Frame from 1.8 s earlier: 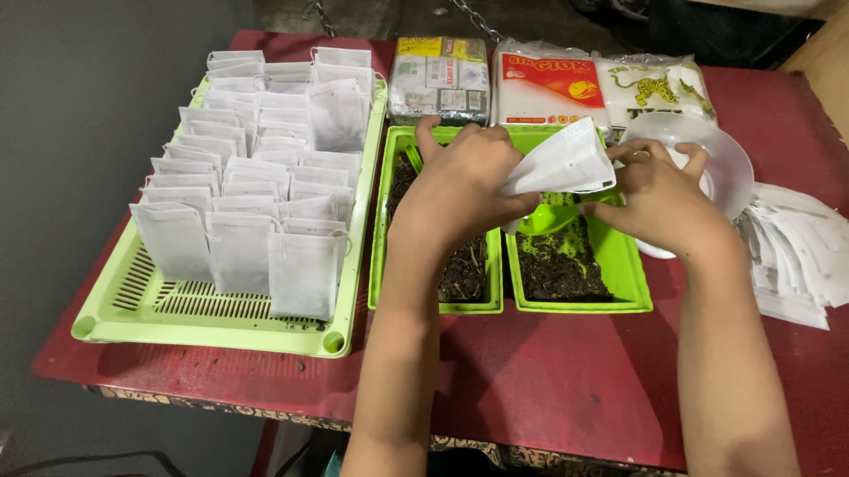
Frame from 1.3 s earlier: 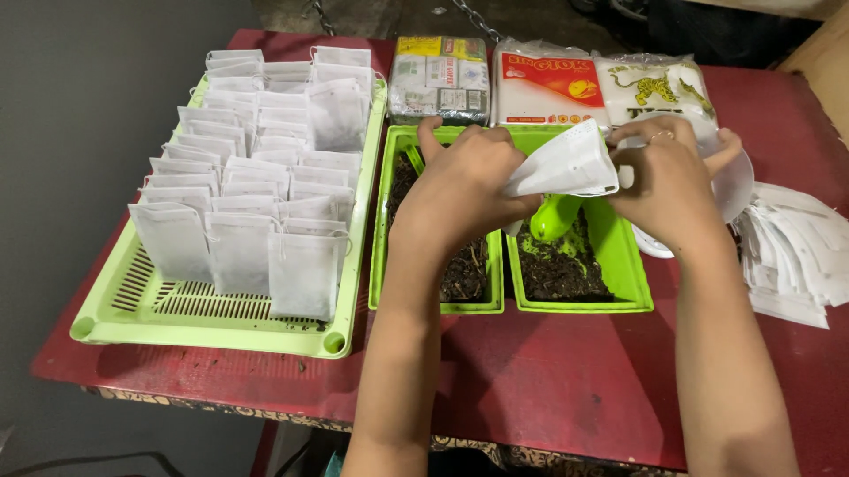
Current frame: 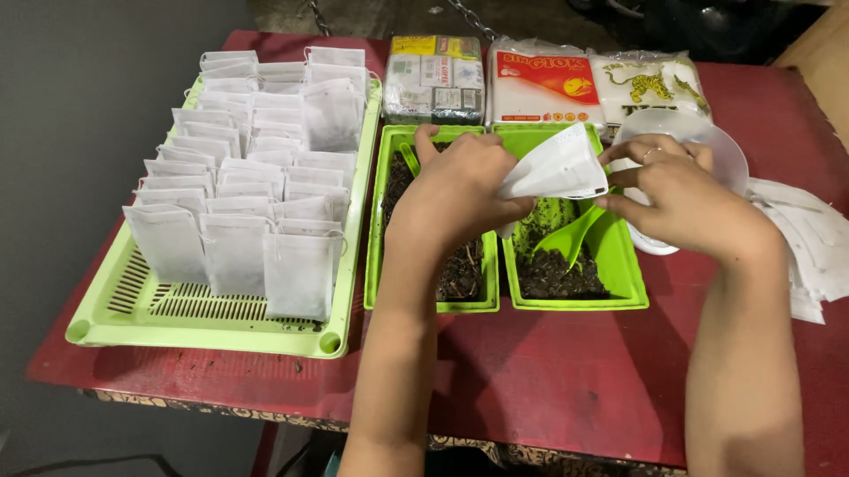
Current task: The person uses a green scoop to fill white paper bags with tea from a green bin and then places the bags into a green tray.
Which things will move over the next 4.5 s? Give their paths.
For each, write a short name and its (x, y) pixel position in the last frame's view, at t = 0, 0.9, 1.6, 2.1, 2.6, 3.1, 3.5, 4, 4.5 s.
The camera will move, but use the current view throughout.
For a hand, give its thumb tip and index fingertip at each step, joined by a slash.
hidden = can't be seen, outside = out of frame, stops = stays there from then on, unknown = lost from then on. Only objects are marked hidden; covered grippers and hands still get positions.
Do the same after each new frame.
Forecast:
green plastic scoop: (574, 233) (640, 157) (626, 131) (602, 187) (556, 239) stops
white paper tea bag: (557, 168) (527, 185) (554, 175) (516, 161) (529, 160) (570, 153) (590, 144) (595, 131) (616, 146)
left hand: (525, 208)/(499, 206) (477, 191)/(474, 215) (543, 212)/(506, 204) (501, 195)/(474, 188) (515, 195)/(486, 189) (562, 207)/(522, 191) (556, 207)/(535, 190) (570, 199)/(548, 184) (570, 200)/(566, 189)
right hand: (603, 206)/(601, 198) (732, 113)/(722, 130) (721, 135)/(710, 131) (648, 161)/(651, 160) (600, 216)/(620, 224) (578, 169)/(578, 167) (616, 152)/(605, 142) (601, 178)/(603, 140) (595, 183)/(597, 154)

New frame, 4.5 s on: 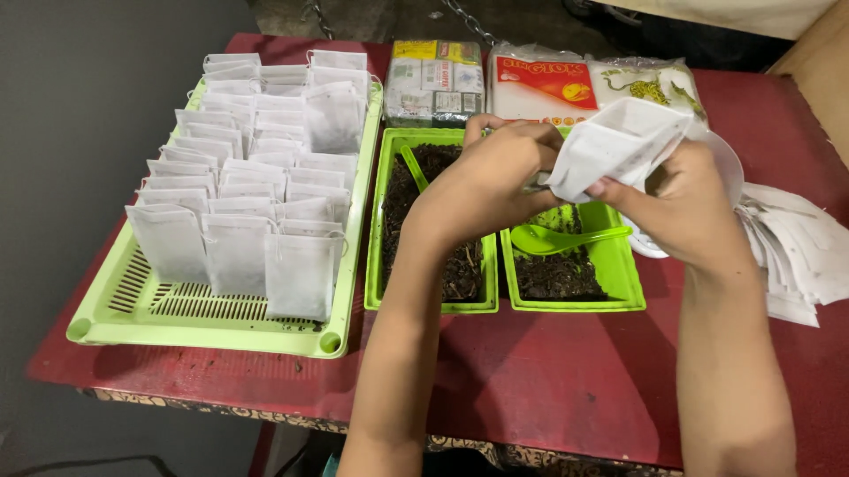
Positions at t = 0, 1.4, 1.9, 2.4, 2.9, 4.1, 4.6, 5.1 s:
white paper tea bag: (613, 150) (598, 124) (623, 126) (638, 108) (610, 130) (631, 150) (642, 154) (627, 150)
left hand: (568, 203)/(564, 191) (574, 200)/(581, 170) (571, 183)/(544, 173) (567, 180)/(554, 186) (576, 198)/(554, 177) (595, 190)/(553, 195) (590, 218)/(557, 208) (576, 178)/(552, 177)
right hand: (592, 186)/(594, 158) (602, 170)/(595, 138) (580, 186)/(581, 158) (601, 173)/(604, 144) (583, 193)/(582, 171) (591, 171)/(604, 140) (592, 193)/(602, 130) (589, 166)/(582, 117)

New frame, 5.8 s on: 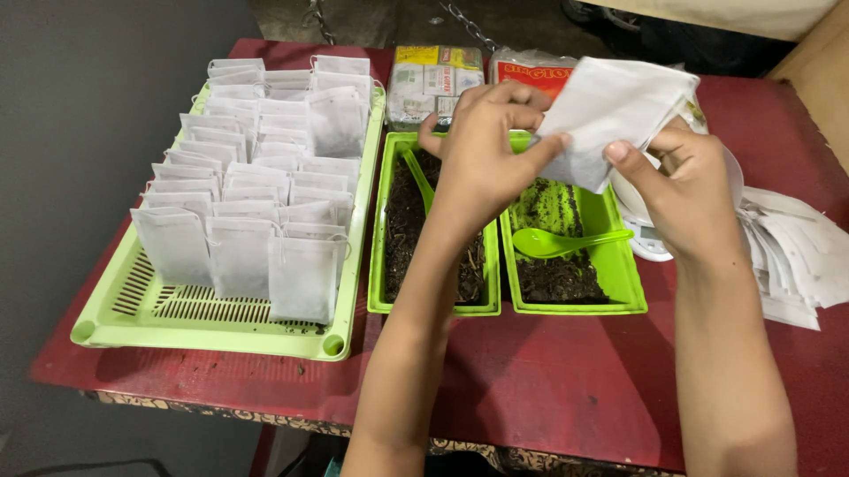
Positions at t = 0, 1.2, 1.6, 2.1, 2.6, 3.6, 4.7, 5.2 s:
white paper tea bag: (613, 122) (696, 106) (711, 131) (686, 138) (691, 135) (690, 137) (627, 107) (400, 68)
left hand: (570, 138)/(554, 137) (649, 109)/(651, 119) (656, 127)/(669, 127) (665, 96)/(650, 91) (691, 88)/(655, 103) (679, 118)/(666, 119) (588, 105)/(587, 105) (358, 57)/(363, 63)
right hand: (607, 143)/(602, 145) (717, 121)/(729, 120) (727, 146)/(733, 145) (755, 143)/(756, 133) (741, 139)/(738, 133) (723, 138)/(729, 132) (660, 105)/(665, 102) (430, 62)/(436, 56)

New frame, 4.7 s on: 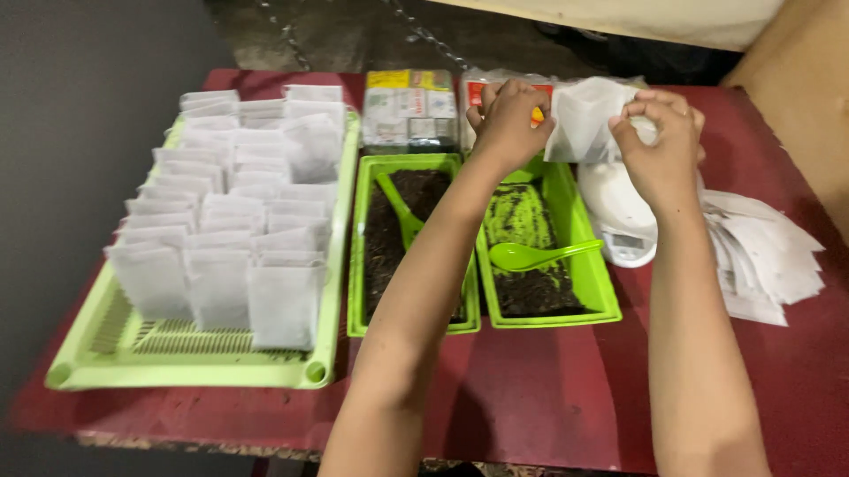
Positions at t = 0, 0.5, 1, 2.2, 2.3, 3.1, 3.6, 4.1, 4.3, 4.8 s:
white paper tea bag: (586, 122) (370, 95) (293, 145) hidden hidden (303, 157) stops
white paper tea bag: hidden hidden hidden hidden hidden hidden (739, 212) (752, 206) (750, 190) (658, 95)
left hand: (550, 121)/(550, 121) (326, 88)/(331, 92) (263, 143)/(260, 147) (303, 151)/(308, 151) (328, 150)/(333, 149) (593, 161)/(594, 149) (721, 195)/(719, 181) (716, 212)/(714, 202) (715, 231)/(721, 207) (672, 88)/(662, 107)
right hand: (616, 120)/(621, 116) (396, 89)/(401, 84) (321, 143)/(327, 146) (343, 155)/(347, 156) (363, 153)/(366, 155) (665, 143)/(660, 142) (754, 201)/(753, 193) (751, 205)/(745, 195) (762, 194)/(770, 191) (675, 133)/(668, 117)

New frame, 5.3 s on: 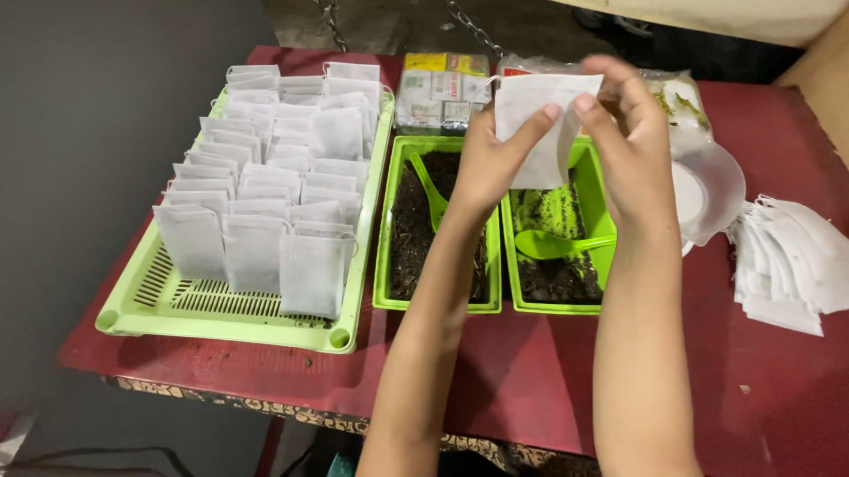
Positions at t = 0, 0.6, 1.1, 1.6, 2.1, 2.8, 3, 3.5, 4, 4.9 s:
white paper tea bag: (541, 129) (534, 156) (556, 154) (568, 163) (557, 175) (561, 166) (558, 152) (555, 150) (546, 143) (547, 160)
left hand: (553, 114)/(557, 111) (537, 124)/(537, 119) (511, 121)/(515, 120) (554, 137)/(558, 130) (545, 136)/(544, 133) (547, 136)/(545, 130) (542, 127)/(542, 124) (546, 130)/(543, 143) (515, 123)/(514, 116) (544, 144)/(536, 140)
right hand: (579, 99)/(584, 66) (554, 123)/(555, 116) (564, 130)/(584, 128) (558, 138)/(563, 130) (560, 139)/(559, 131) (557, 144)/(568, 129) (610, 88)/(578, 114) (567, 143)/(564, 131) (576, 125)/(582, 116) (572, 146)/(568, 109)

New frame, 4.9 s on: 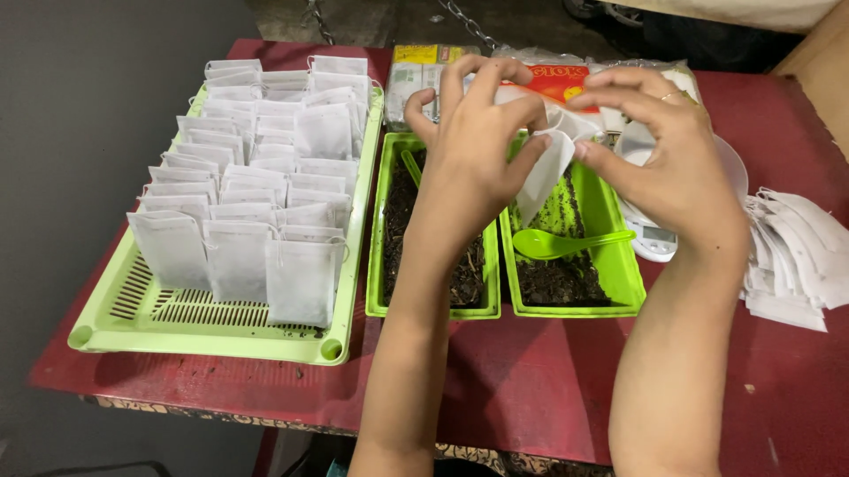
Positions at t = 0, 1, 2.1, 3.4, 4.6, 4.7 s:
green plastic scoop: (561, 245) (561, 245) (561, 232) (545, 253) (557, 213) (558, 213)
white paper tea bag: (549, 159) (597, 126) (536, 147) (546, 154) (550, 162) (550, 163)
left hand: (546, 142)/(538, 138) (532, 210)/(519, 151) (501, 180)/(499, 170) (521, 192)/(507, 178) (521, 199)/(509, 190) (523, 200)/(510, 191)
right hand: (576, 144)/(572, 104) (647, 85)/(656, 76) (585, 232)/(587, 218) (559, 237)/(593, 246) (575, 199)/(590, 185) (576, 200)/(588, 188)

